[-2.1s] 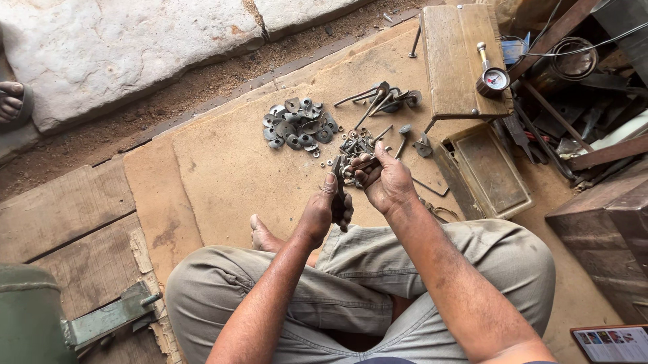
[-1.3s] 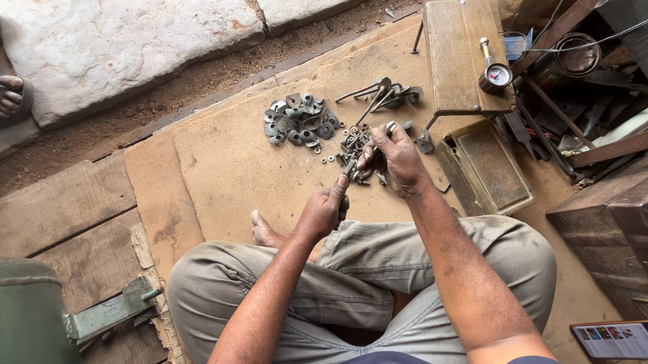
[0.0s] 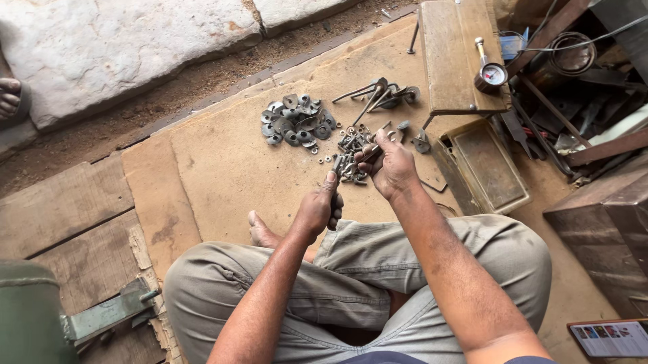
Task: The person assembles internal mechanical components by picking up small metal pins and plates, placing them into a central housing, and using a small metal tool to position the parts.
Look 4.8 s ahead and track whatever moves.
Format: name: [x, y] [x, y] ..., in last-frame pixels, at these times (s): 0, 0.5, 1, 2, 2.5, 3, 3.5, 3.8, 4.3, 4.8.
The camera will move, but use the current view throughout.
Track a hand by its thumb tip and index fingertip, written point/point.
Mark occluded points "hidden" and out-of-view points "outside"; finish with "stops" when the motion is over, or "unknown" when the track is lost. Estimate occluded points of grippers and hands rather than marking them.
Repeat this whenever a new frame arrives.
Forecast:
small steel wrench: [376, 151] [369, 156] [370, 154] [379, 145] [370, 153] [369, 154] [350, 152] [326, 175] [370, 154] [368, 158]
left hand: [330, 173]/[338, 206] [334, 174]/[338, 209] [334, 175]/[338, 210] [325, 172]/[334, 206] [335, 176]/[337, 211] [333, 177]/[336, 210] [338, 183]/[336, 217] [335, 186]/[333, 214] [328, 174]/[336, 210] [330, 176]/[336, 211]
right hand: [383, 129]/[375, 137] [380, 134]/[370, 141] [376, 131]/[371, 140] [386, 123]/[381, 131] [378, 132]/[372, 141] [376, 131]/[371, 141] [339, 154]/[345, 153] [321, 176]/[327, 166] [380, 132]/[373, 141] [377, 135]/[370, 144]

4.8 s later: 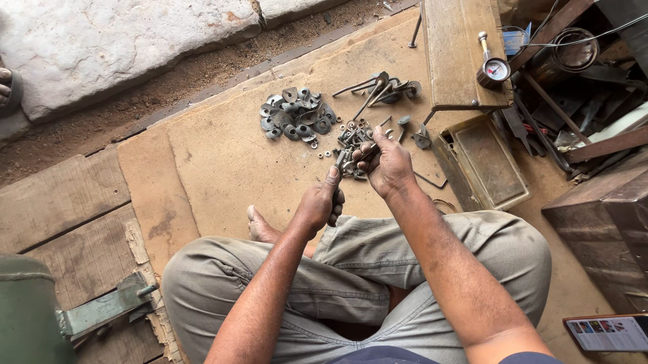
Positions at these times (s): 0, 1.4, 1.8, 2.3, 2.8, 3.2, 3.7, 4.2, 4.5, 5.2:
small steel wrench: [371, 150] [381, 139] [369, 150] [370, 148] [350, 140] [376, 133] [372, 148] [345, 149] [319, 179] [372, 150]
left hand: [333, 168]/[338, 203] [325, 164]/[335, 199] [328, 165]/[338, 201] [330, 166]/[338, 203] [338, 179]/[336, 207] [327, 168]/[333, 202] [330, 167]/[336, 203] [335, 178]/[335, 208] [327, 189]/[330, 207] [329, 166]/[336, 203]
right hand: [380, 127]/[373, 135] [390, 114]/[387, 121] [380, 128]/[372, 136] [378, 126]/[372, 136] [336, 155]/[340, 153] [372, 120]/[368, 127] [379, 124]/[373, 134] [337, 155]/[339, 151] [318, 180]/[322, 171] [384, 125]/[376, 136]

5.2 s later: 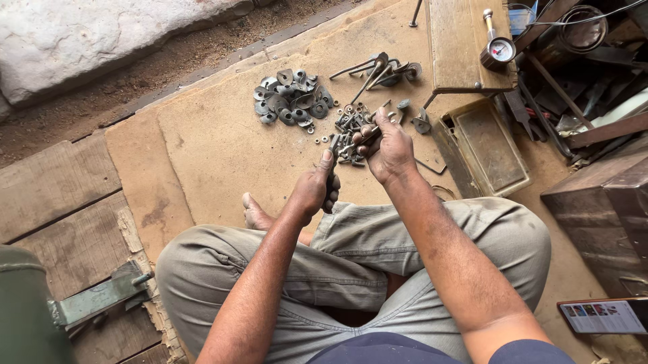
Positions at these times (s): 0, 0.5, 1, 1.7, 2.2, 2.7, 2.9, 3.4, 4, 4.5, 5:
small steel wrench: [372, 134] [368, 133] [311, 167] [374, 121] [375, 125] [378, 127] [375, 127] [374, 127] [321, 166] [378, 121] [368, 122]
left hand: [327, 151]/[334, 189] [328, 153]/[334, 190] [332, 175]/[332, 190] [326, 143]/[335, 178] [330, 145]/[337, 180] [330, 149]/[337, 183] [329, 149]/[337, 183] [332, 149]/[338, 184] [331, 172]/[332, 186] [323, 145]/[335, 179] [328, 147]/[334, 183]
right hand: [384, 109]/[375, 120] [376, 107]/[372, 119] [311, 165]/[317, 160] [388, 95]/[381, 106] [387, 104]/[374, 115] [390, 104]/[378, 115] [389, 102]/[377, 113] [383, 101]/[377, 111] [320, 169]/[323, 160] [391, 97]/[379, 109] [372, 100]/[368, 110]

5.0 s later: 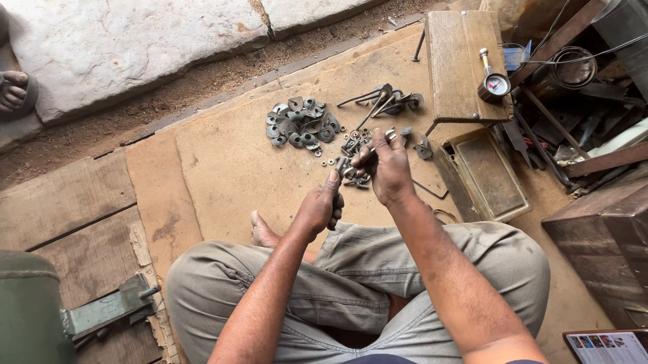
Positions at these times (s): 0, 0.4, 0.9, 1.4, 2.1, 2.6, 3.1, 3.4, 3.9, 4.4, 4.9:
small steel wrench: [372, 151] [322, 185] [379, 149] [370, 152] [355, 149] [372, 152] [322, 183] [368, 145] [371, 152] [318, 183] [359, 148]
left hand: [333, 173]/[338, 207] [336, 189]/[335, 210] [328, 169]/[337, 204] [330, 171]/[335, 206] [329, 178]/[332, 205] [329, 171]/[336, 205] [336, 191]/[337, 204] [332, 176]/[334, 205] [330, 172]/[335, 206] [331, 193]/[333, 209] [326, 172]/[331, 204]
right hand: [376, 130]/[372, 139] [319, 186]/[324, 176] [389, 126]/[381, 136] [379, 131]/[373, 143] [344, 154]/[345, 153] [384, 129]/[375, 140] [327, 177]/[328, 172] [357, 146]/[357, 146] [382, 130]/[374, 141] [313, 189]/[320, 177] [348, 151]/[347, 151]

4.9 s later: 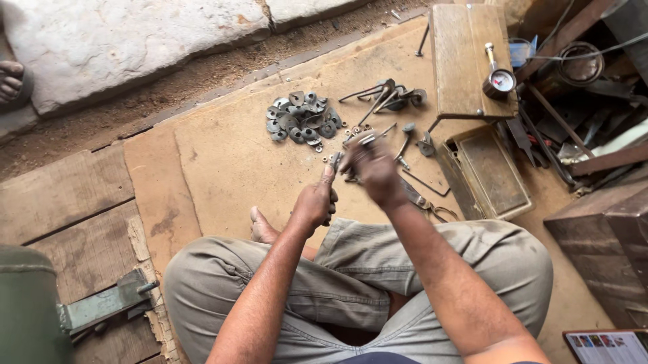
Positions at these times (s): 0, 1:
right hand: [351, 149]/[349, 149] [379, 127]/[373, 137]

